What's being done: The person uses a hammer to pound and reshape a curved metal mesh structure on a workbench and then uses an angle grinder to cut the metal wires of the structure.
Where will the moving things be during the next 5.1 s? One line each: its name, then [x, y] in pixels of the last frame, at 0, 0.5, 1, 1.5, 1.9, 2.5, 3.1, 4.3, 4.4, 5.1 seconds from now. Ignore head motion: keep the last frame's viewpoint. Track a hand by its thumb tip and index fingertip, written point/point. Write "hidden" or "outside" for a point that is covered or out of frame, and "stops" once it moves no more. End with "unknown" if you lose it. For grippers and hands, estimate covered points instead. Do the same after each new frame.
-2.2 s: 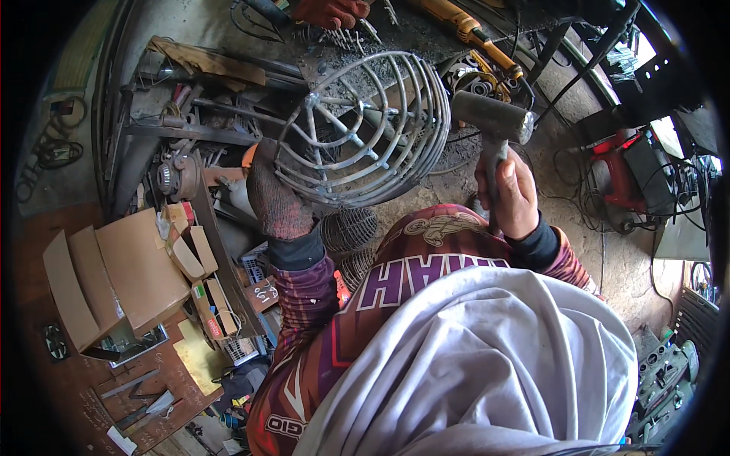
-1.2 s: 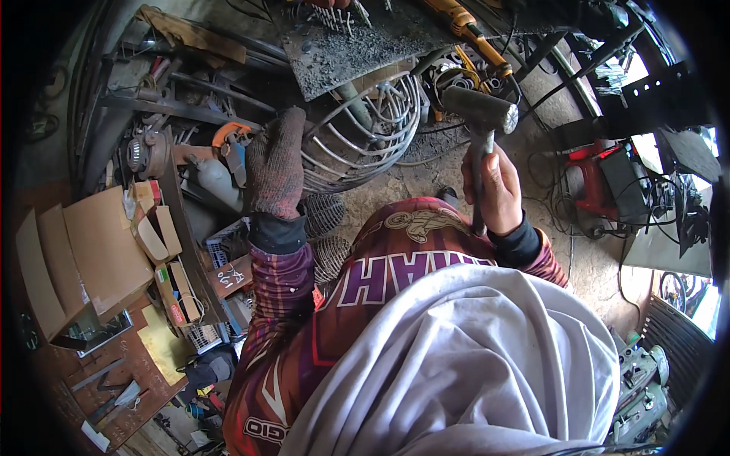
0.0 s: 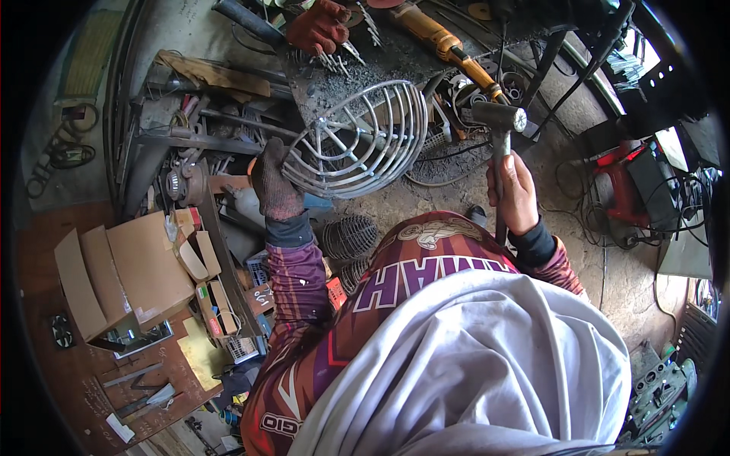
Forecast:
curved metal wire cage: [359, 141] [366, 140] [387, 158] [370, 175] [340, 177] [326, 176] [330, 171] [332, 180] [333, 181] [324, 183]
steel hammer with cylindrical head: [500, 129] [506, 116] [501, 118] [463, 135] [388, 177] [363, 171] [371, 157] [390, 166] [402, 178] [427, 157]
left hand: [269, 142]/[282, 147] [300, 152]/[290, 136] [361, 146]/[357, 145] [357, 177]/[347, 176] [314, 175]/[309, 169] [309, 166]/[307, 164] [307, 169]/[303, 161] [301, 180]/[303, 171] [306, 177]/[306, 172] [276, 191]/[277, 182]
right hand: [507, 155]/[493, 172] [517, 143]/[497, 153] [512, 143]/[503, 160] [472, 161]/[476, 177] [391, 207]/[401, 185] [378, 202]/[396, 186] [380, 188]/[397, 177] [380, 205]/[398, 186] [378, 214]/[393, 193] [426, 187]/[423, 166]

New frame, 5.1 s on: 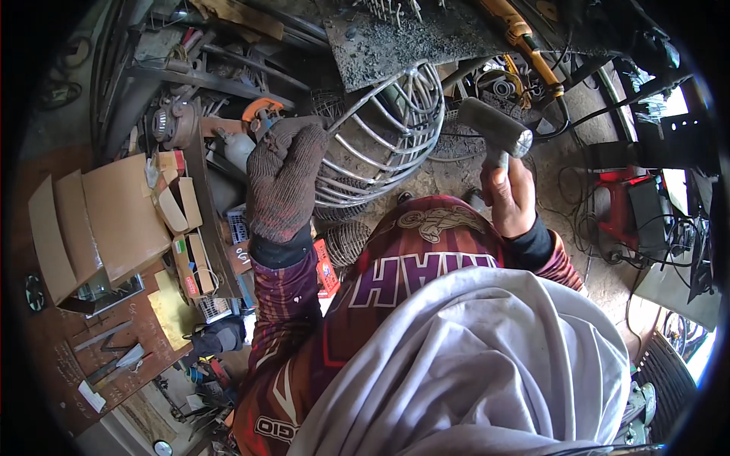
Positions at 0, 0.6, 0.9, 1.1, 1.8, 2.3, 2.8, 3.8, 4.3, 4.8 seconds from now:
curved metal wire cage: [382, 137] [381, 125] [364, 110] [363, 116] [364, 106] [355, 101] [356, 99] [349, 103] [356, 108] [356, 101]
steel hammer with cylindrical head: [496, 137] [517, 132] [511, 121] [494, 116] [548, 113] [524, 94] [634, 141] [456, 93] [474, 88] [537, 90]
left hand: [318, 135]/[318, 124] [300, 145]/[298, 139] [283, 139]/[285, 129] [261, 135]/[276, 120] [253, 131]/[273, 121] [266, 129]/[273, 123] [248, 134]/[258, 134] [252, 129]/[263, 130] [269, 122]/[273, 127] [266, 123]/[269, 124]
right hand: [495, 169]/[484, 144] [521, 163]/[499, 167] [521, 157]/[493, 159] [506, 156]/[482, 165] [559, 168]/[495, 158] [543, 142]/[485, 157] [609, 186]/[543, 149] [486, 137]/[445, 165] [503, 131]/[455, 157] [560, 155]/[484, 155]

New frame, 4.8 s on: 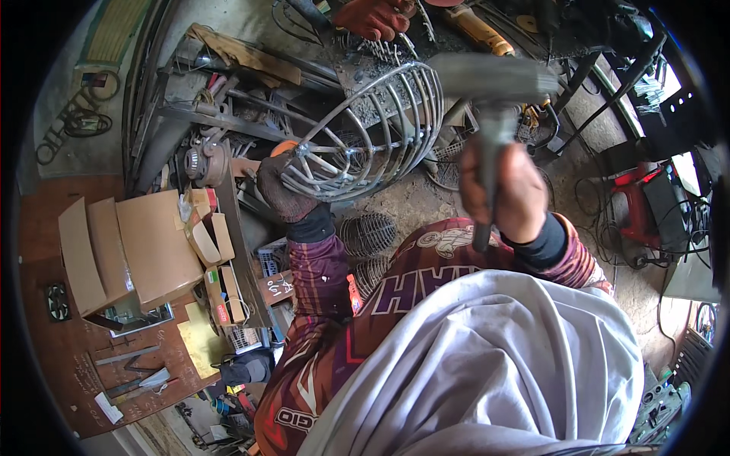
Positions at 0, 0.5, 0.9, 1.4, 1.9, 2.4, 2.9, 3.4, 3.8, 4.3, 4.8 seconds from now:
curved metal wire cage: [367, 137] [347, 133] [331, 132] [348, 140] [353, 150] [354, 146] [346, 135] [353, 135] [354, 138] [354, 145] [364, 144]
steel hammer with cylindrical head: [495, 98] [464, 117] [452, 121] [454, 113] [438, 119] [526, 96] [477, 109] [484, 118] [482, 120] [500, 113] [512, 114]
left hand: [291, 159]/[294, 160] [291, 158]/[276, 161] [267, 169]/[275, 159] [271, 174]/[275, 171] [253, 191]/[276, 185] [264, 184]/[262, 183] [286, 159]/[273, 168] [268, 173]/[262, 166] [274, 170]/[269, 162] [261, 168]/[278, 166] [264, 168]/[280, 152]
right hand: [522, 147]/[465, 164] [493, 158]/[455, 175] [478, 154]/[445, 181] [482, 154]/[445, 177] [465, 150]/[443, 176] [544, 133]/[487, 145] [498, 147]/[460, 168] [503, 151]/[468, 170] [501, 154]/[467, 174] [513, 142]/[482, 161] [524, 145]/[495, 159]

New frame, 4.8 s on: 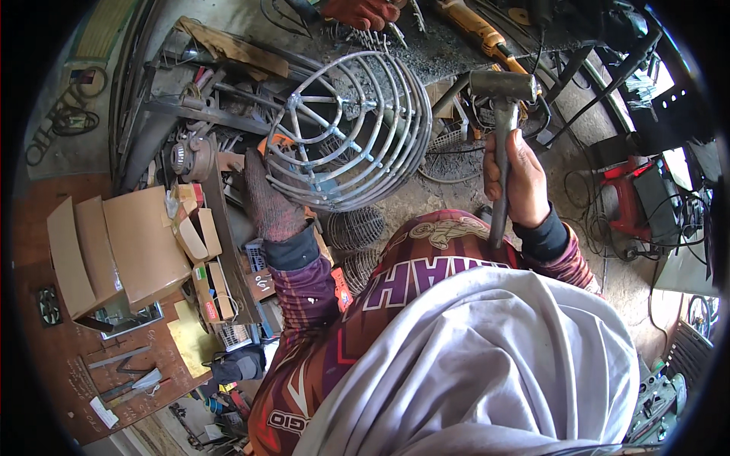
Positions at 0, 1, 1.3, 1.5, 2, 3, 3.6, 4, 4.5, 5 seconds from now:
curved metal wire cage: [351, 133] [383, 158] [393, 163] [400, 169] [403, 192] [410, 162] [412, 151] [403, 142] [400, 145] [406, 135]
steel hammer with cylindrical head: [504, 101] [478, 118] [468, 109] [401, 104] [366, 148] [426, 96] [462, 151] [472, 152] [461, 145] [484, 148]
left hand: [249, 159]/[266, 142] [336, 150]/[342, 139] [361, 158]/[371, 148] [383, 163]/[381, 156] [391, 179]/[398, 167] [380, 164]/[375, 160] [387, 149]/[380, 146] [382, 143]/[371, 152] [377, 144]/[367, 143] [376, 136]/[368, 139]
right hand: [516, 132]/[486, 147] [472, 159]/[473, 158] [452, 168]/[469, 150] [420, 165]/[423, 133] [410, 177]/[409, 156] [437, 128]/[448, 123] [461, 179]/[467, 168] [468, 187]/[478, 181] [463, 179]/[457, 164] [451, 190]/[455, 158]

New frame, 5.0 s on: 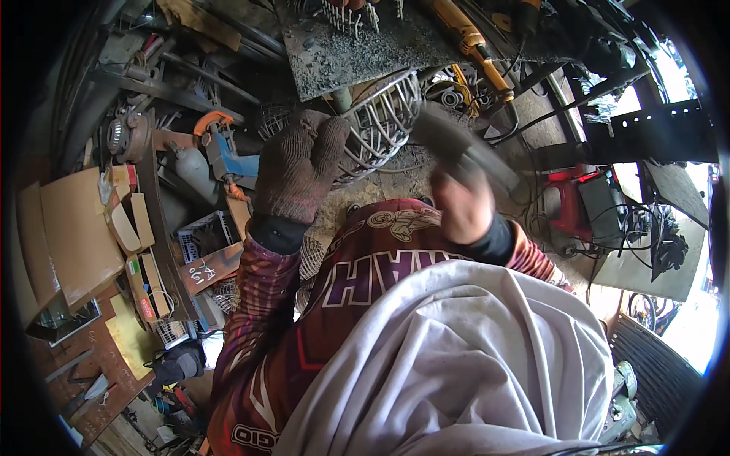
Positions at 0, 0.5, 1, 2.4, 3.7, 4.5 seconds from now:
curved metal wire cage: [376, 128] [371, 131] [366, 138] [358, 120] [330, 100] [335, 112]
steel hammer with cylindrical head: [461, 153] [427, 136] [406, 137] [476, 129] [478, 115] [481, 83]
left hand: [344, 126]/[332, 127] [322, 141]/[331, 121] [326, 131]/[327, 127] [279, 152]/[280, 127] [230, 140]/[244, 123] [245, 132]/[263, 112]
right hand: [421, 193]/[425, 158] [435, 173]/[431, 173] [411, 176]/[421, 170] [484, 155]/[462, 165] [489, 143]/[460, 149] [460, 114]/[448, 109]

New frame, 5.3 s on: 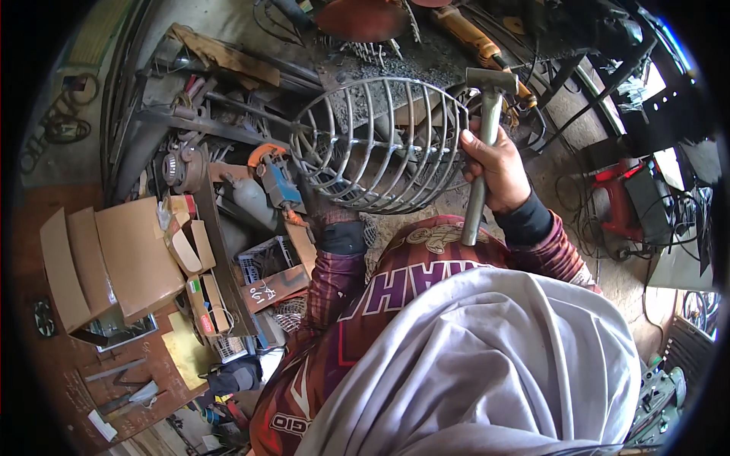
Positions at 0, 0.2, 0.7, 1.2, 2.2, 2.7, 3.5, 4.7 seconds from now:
curved metal wire cage: [380, 146] [380, 148] [389, 150] [371, 147] [345, 131] [355, 143] [352, 136] [341, 137]
steel hammer with cylindrical head: [492, 98] [489, 106] [498, 108] [516, 100] [445, 140] [467, 133] [476, 147] [451, 136]
left hand: [299, 176]/[314, 155] [295, 177]/[310, 152] [307, 186]/[316, 162] [273, 179]/[294, 154] [257, 173]/[268, 160] [263, 176]/[278, 168] [270, 168]/[275, 165] [270, 172]/[278, 162]
right hand: [463, 131]/[466, 129] [466, 133]/[466, 131] [473, 134]/[474, 132] [500, 133]/[486, 134] [463, 184]/[451, 198] [477, 192]/[454, 177] [446, 186]/[449, 169] [461, 188]/[450, 178]

